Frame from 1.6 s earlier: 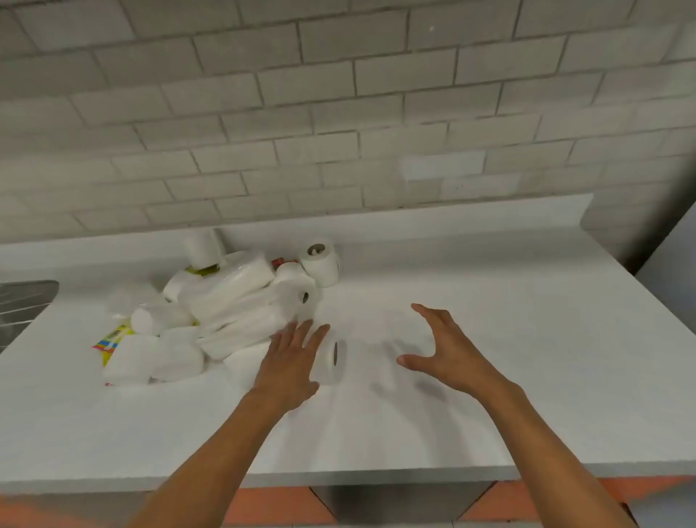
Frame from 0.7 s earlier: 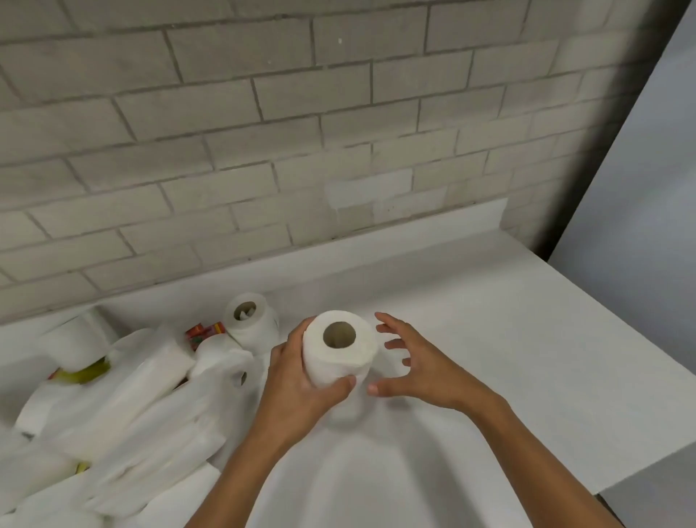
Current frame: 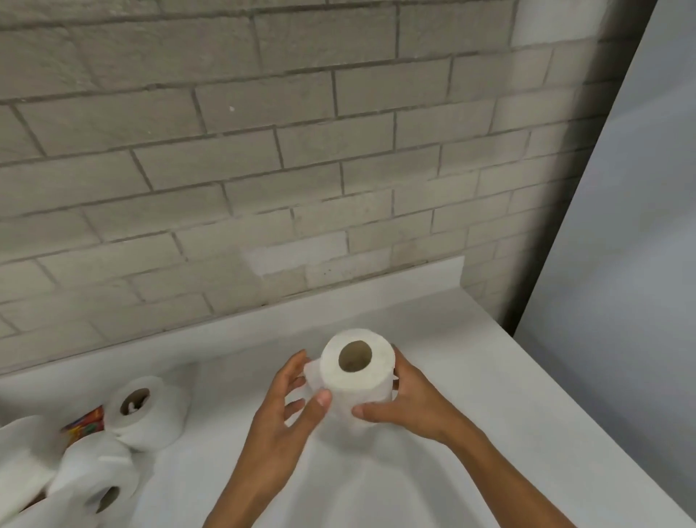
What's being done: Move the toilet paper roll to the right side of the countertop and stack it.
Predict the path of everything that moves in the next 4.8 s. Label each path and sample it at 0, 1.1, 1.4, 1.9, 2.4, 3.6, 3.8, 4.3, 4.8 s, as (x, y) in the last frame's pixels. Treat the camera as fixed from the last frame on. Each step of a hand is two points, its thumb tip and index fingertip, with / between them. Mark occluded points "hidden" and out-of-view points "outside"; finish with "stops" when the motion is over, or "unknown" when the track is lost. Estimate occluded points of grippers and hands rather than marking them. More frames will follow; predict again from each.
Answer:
white toilet paper roll: (357, 373) (438, 283) (439, 287) (439, 293) stops
white toilet paper roll: (145, 413) (145, 413) (145, 413) (145, 413) (145, 413) (276, 356) (329, 345) (422, 284) (445, 247)
left hand: (326, 390)/(304, 349) (240, 360)/(228, 342) (252, 353)/(241, 337) (256, 350)/(246, 331) (188, 382)/(154, 351) (287, 372)/(255, 317) (349, 363)/(316, 305) (402, 311)/(372, 279) (371, 335)/(355, 310)
right hand: (356, 410)/(363, 346) (426, 297)/(448, 278) (426, 300)/(453, 283) (430, 321)/(446, 305) (361, 338)/(371, 315) (280, 392)/(296, 321) (323, 386)/(322, 322) (419, 302)/(434, 265) (436, 256)/(459, 233)

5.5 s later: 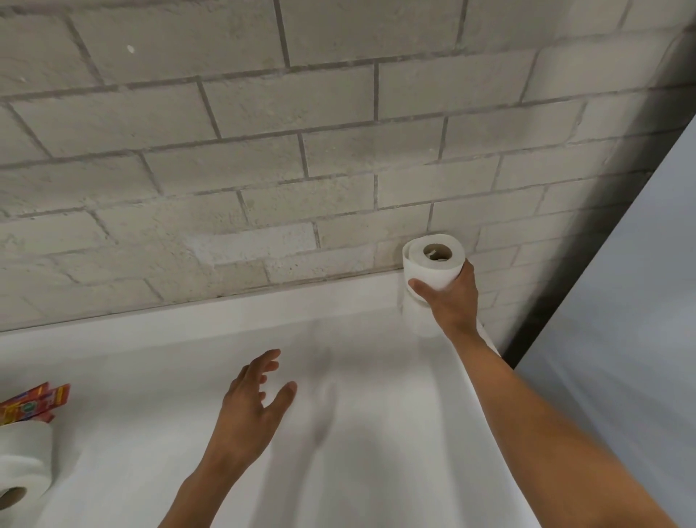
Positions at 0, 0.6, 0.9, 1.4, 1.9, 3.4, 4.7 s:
white toilet paper roll: (22, 465) (22, 465) (22, 465) (22, 465) (44, 446) (355, 327) (380, 311)
left hand: (291, 384)/(278, 351) (229, 382)/(214, 346) (150, 387)/(133, 352) (13, 435)/outside (50, 448)/(34, 403) (249, 408)/(222, 346) (180, 383)/(172, 347)
right hand: (408, 282)/(450, 256) (401, 311)/(461, 288) (353, 364)/(395, 335) (188, 443)/(211, 404) (118, 455)/(153, 414) (333, 331)/(367, 305) (320, 376)/(349, 349)

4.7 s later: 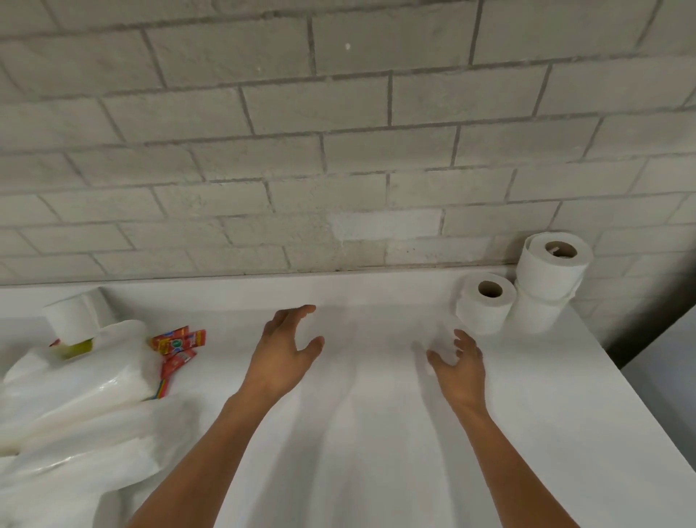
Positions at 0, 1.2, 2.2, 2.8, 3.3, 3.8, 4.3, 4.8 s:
white toilet paper roll: (79, 317) (78, 315) (137, 296) (304, 328) (438, 306) (497, 266) stops
left hand: (321, 335)/(312, 304) (69, 306)/(11, 298) (116, 304)/(84, 273) (292, 361)/(286, 294) (374, 345)/(363, 293) (347, 354)/(340, 316) (331, 356)/(324, 318) (316, 350)/(309, 318)
right hand: (430, 350)/(455, 330) (174, 312)/(198, 284) (157, 318)/(196, 279) (278, 364)/(306, 301) (429, 331)/(461, 289) (476, 278)/(525, 255) (467, 281)/(521, 262) (466, 314)/(519, 298)

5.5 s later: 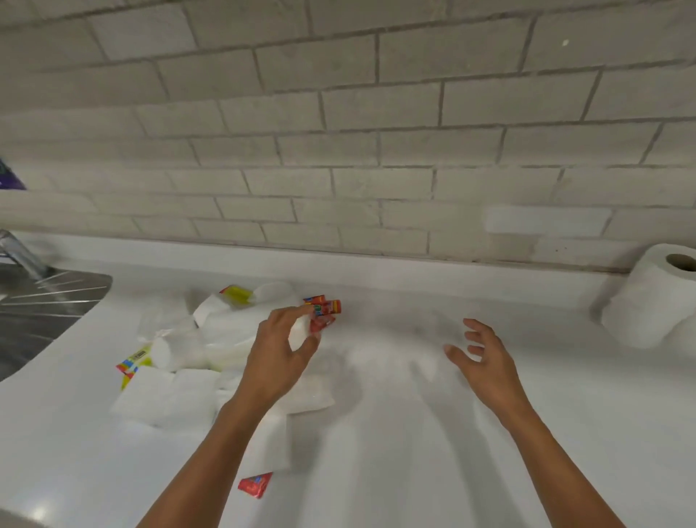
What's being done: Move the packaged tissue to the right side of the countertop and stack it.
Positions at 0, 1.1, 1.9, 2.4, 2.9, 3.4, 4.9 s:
plastic-wrapped white tissue pack: (241, 332) (265, 330) (412, 331) (517, 349) (556, 336) (555, 333) (554, 341)
left hand: (317, 333)/(314, 307) (256, 346)/(260, 303) (379, 352)/(415, 300) (485, 361)/(505, 308) (452, 353)/(454, 308) (419, 351)/(417, 309) (300, 441)/(295, 369)
right hand: (447, 346)/(462, 320) (353, 343)/(371, 327) (455, 313)/(437, 315) (577, 357)/(565, 352) (597, 354)/(599, 361) (580, 353)/(592, 364) (444, 397)/(478, 387)

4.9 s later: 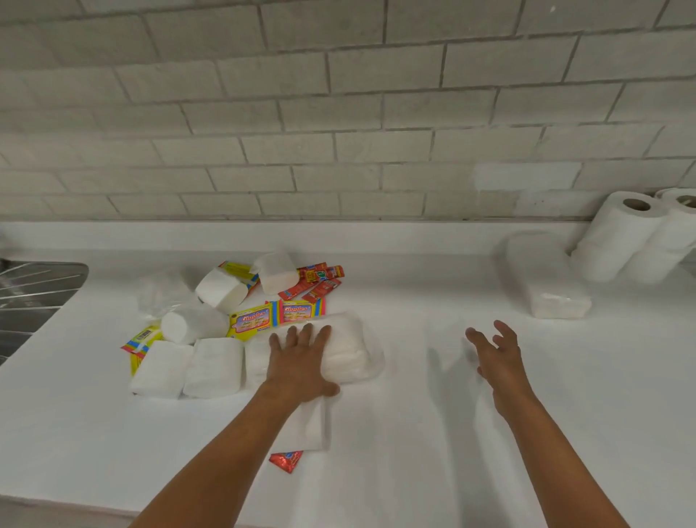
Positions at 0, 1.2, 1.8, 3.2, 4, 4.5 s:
plastic-wrapped white tissue pack: (321, 351) (467, 287) (567, 267) (578, 260) stops
left hand: (338, 384)/(324, 323) (463, 272)/(447, 247) (515, 257)/(501, 247) (409, 267)/(406, 252) (171, 269)/(158, 257) (176, 287)/(141, 280)
right hand: (468, 327)/(493, 318) (498, 280)/(483, 269) (590, 240)/(573, 250) (517, 250)/(521, 234) (319, 281)/(326, 264) (311, 286)/(318, 270)

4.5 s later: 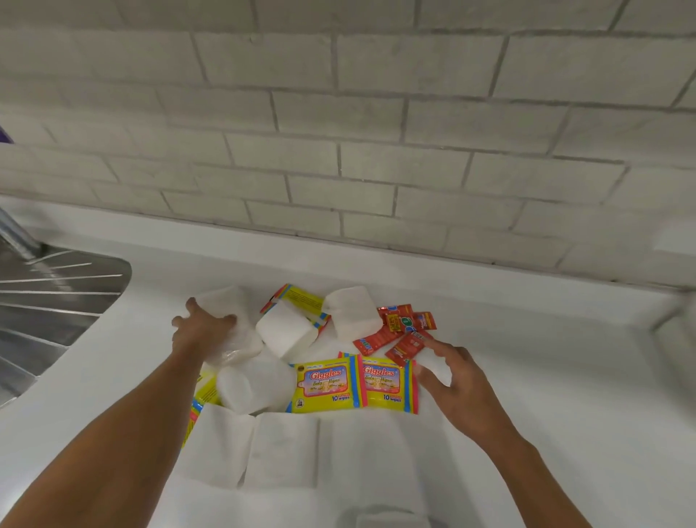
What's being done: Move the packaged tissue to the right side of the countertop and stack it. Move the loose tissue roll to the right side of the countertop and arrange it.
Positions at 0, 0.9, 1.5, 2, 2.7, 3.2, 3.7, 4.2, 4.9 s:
plastic-wrapped white tissue pack: (228, 324) (401, 317) outside outside outside outside outside stops
left hand: (234, 319)/(193, 304) (419, 297)/(383, 235) outside outside/(687, 357) (631, 386)/(625, 362) (592, 390)/(593, 369) (460, 358)/(456, 342) (359, 303)/(328, 285) (363, 305)/(326, 282)
right hand: (419, 363)/(425, 336) (499, 353)/(493, 333) outside outside outside outside outside (554, 359)/(546, 345) (532, 394)/(527, 383)

